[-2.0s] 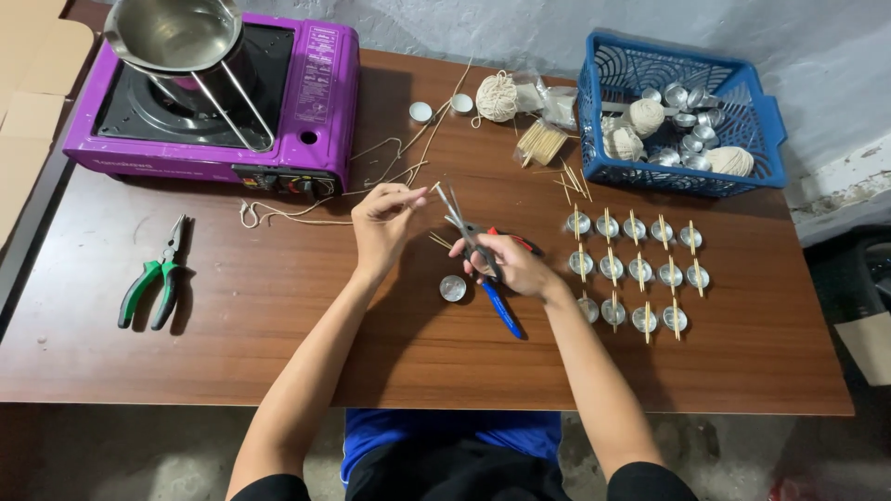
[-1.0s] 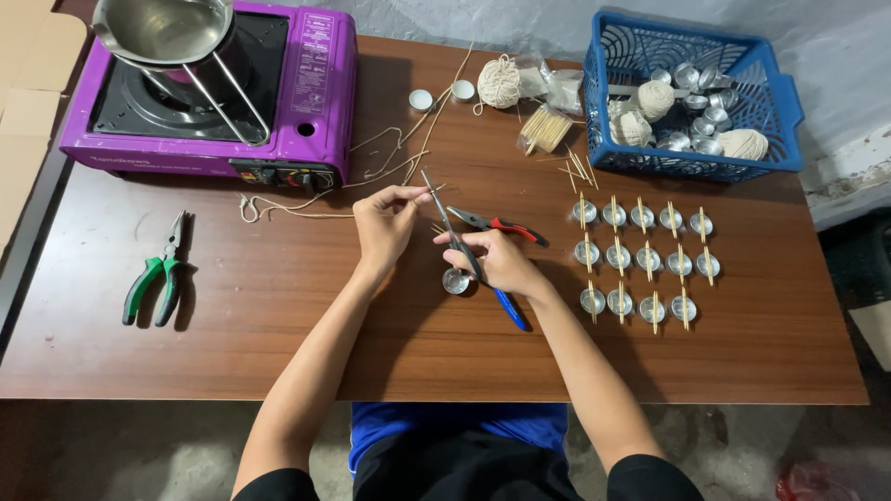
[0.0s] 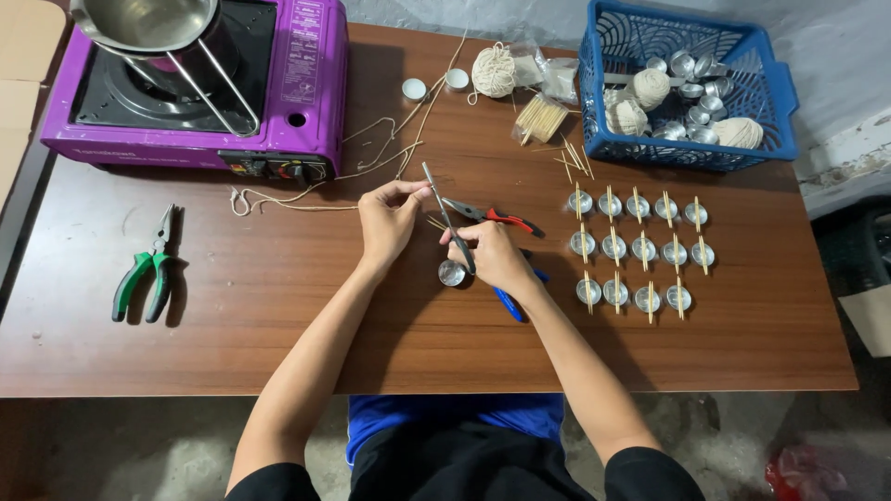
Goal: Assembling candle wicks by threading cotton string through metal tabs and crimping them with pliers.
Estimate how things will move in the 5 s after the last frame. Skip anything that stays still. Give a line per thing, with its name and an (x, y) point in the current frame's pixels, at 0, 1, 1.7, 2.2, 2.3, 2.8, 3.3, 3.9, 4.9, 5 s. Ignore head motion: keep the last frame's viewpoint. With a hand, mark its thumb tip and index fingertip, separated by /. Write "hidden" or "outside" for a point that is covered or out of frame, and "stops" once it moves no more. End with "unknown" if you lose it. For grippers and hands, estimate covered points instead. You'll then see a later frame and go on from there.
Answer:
black-handled scissors: (451, 228) (515, 173) stops
pair of wooden toothpicks: (439, 225) (439, 225) (443, 228) (459, 202) (459, 203) (458, 207) (458, 194) (462, 200) stops
short wick with metal tab: (430, 184) (408, 169) (425, 174) (443, 185) (444, 186) (445, 186) hidden hidden hidden hidden
left hand: (433, 189)/(430, 183) (403, 172)/(401, 165) (425, 178)/(421, 175) (446, 190)/(440, 187) (445, 190)/(440, 187) (442, 190)/(439, 185) (459, 204)/(455, 196) (464, 208)/(457, 194) (468, 215)/(465, 202) (468, 216)/(463, 201)
right hand: (444, 250)/(449, 256) (527, 195)/(520, 174) (453, 231)/(459, 229) (464, 218)/(465, 209) (462, 219)/(462, 210) (461, 219)/(460, 208) (467, 210)/(459, 196) (466, 214)/(463, 201) (472, 219)/(466, 203) (472, 219)/(466, 202)

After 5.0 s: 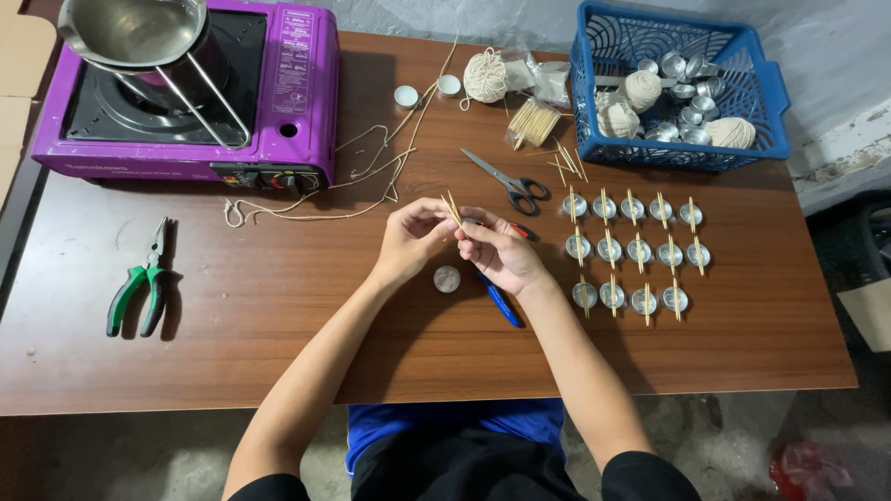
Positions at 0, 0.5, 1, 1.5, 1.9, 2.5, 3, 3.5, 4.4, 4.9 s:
left hand: (461, 223)/(456, 209) (453, 220)/(450, 212) (452, 230)/(450, 221) (446, 217)/(448, 191) (453, 222)/(452, 214) (453, 223)/(450, 212) (455, 224)/(454, 221) stops

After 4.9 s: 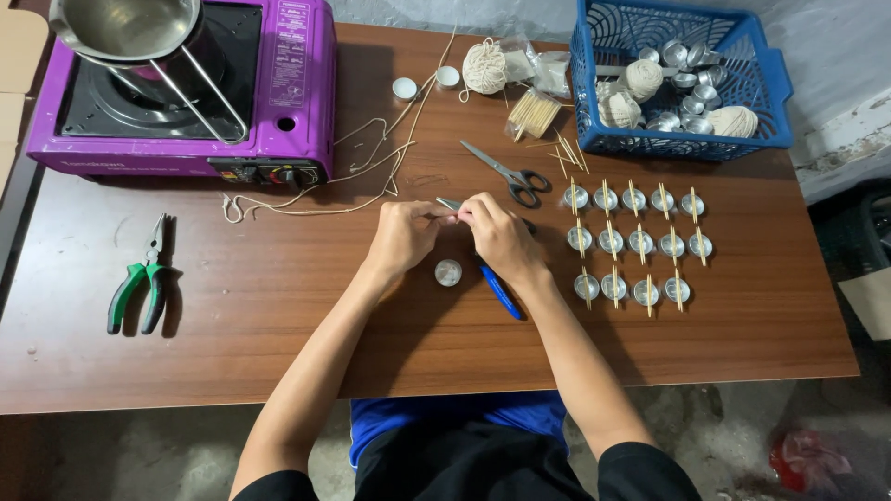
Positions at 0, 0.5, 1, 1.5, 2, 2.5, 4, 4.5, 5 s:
right hand: (460, 215)/(465, 216) (461, 236)/(474, 235) (465, 251)/(472, 234) (461, 214)/(460, 209) (469, 205)/(464, 204) stops

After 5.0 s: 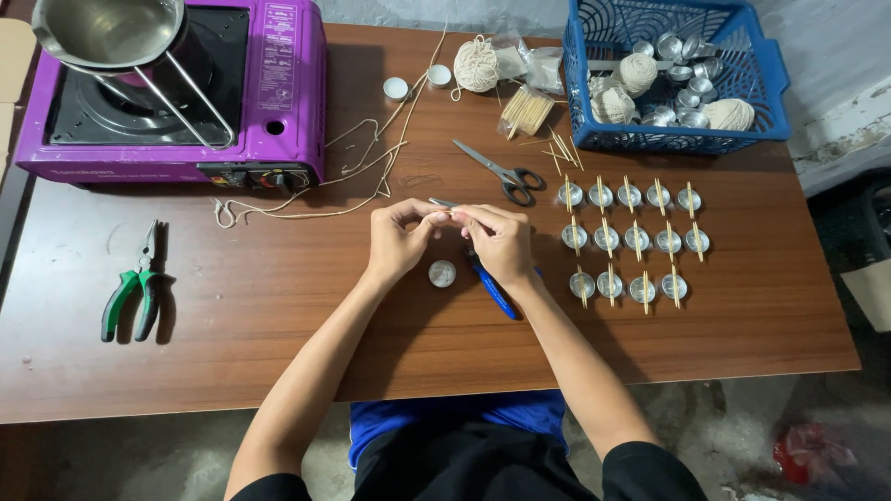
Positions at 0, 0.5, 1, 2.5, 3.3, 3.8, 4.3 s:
red-and-black pliers: (468, 216) (468, 216) (468, 216) (497, 200) (468, 210) stops
pair of wooden toothpicks: (448, 212) (449, 214) (449, 214) (432, 178) stops
left hand: (451, 215)/(452, 210) (449, 218)/(444, 215) (451, 218)/(446, 219) (416, 189)/(413, 179) stops
right hand: (457, 210)/(449, 209) (456, 212)/(449, 214) (456, 215)/(448, 218) (507, 216)/(510, 219) (481, 232)/(478, 222) (477, 230)/(486, 228) (476, 233)/(487, 237)

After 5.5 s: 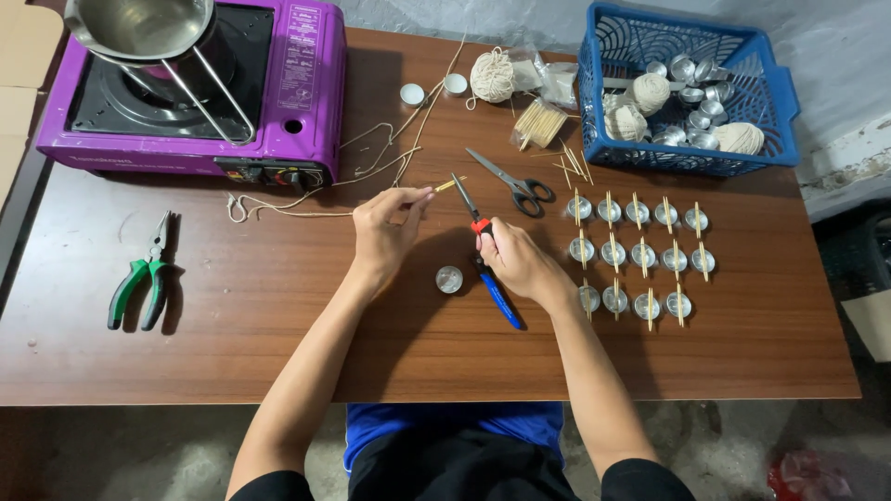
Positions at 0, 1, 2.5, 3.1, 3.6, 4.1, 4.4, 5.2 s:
right hand: (481, 238)/(488, 251) (476, 245)/(485, 259) (475, 241)/(482, 253) (479, 243)/(487, 253) (497, 234)/(507, 240) (492, 238)/(498, 230) (492, 235)/(495, 224) (478, 239)/(491, 243)

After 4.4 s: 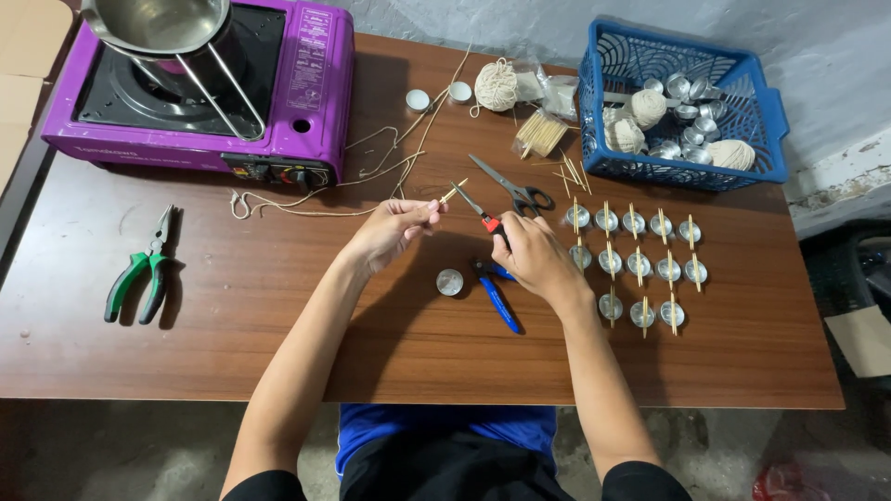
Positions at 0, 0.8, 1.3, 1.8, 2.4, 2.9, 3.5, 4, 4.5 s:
pair of wooden toothpicks: (452, 192) (448, 189) (444, 184) (467, 204) (474, 230) (476, 229) (469, 230) (463, 245) (459, 273)
short wick with metal tab: (444, 205) hidden hidden hidden hidden hidden hidden (460, 245) (458, 271)
left hand: (436, 205)/(441, 209) (433, 199)/(438, 203) (428, 195)/(433, 201) (450, 211)/(453, 215) (455, 235)/(457, 243) (454, 235)/(459, 241) (455, 235)/(457, 244) (458, 243)/(461, 238) (452, 265)/(458, 253)
right hand: (494, 240)/(497, 229) (481, 243)/(492, 248) (495, 230)/(507, 225) (477, 250)/(491, 232) (482, 229)/(483, 229) (483, 229)/(480, 221) (477, 232)/(474, 221) (474, 257)/(471, 254) (467, 291)/(464, 289)

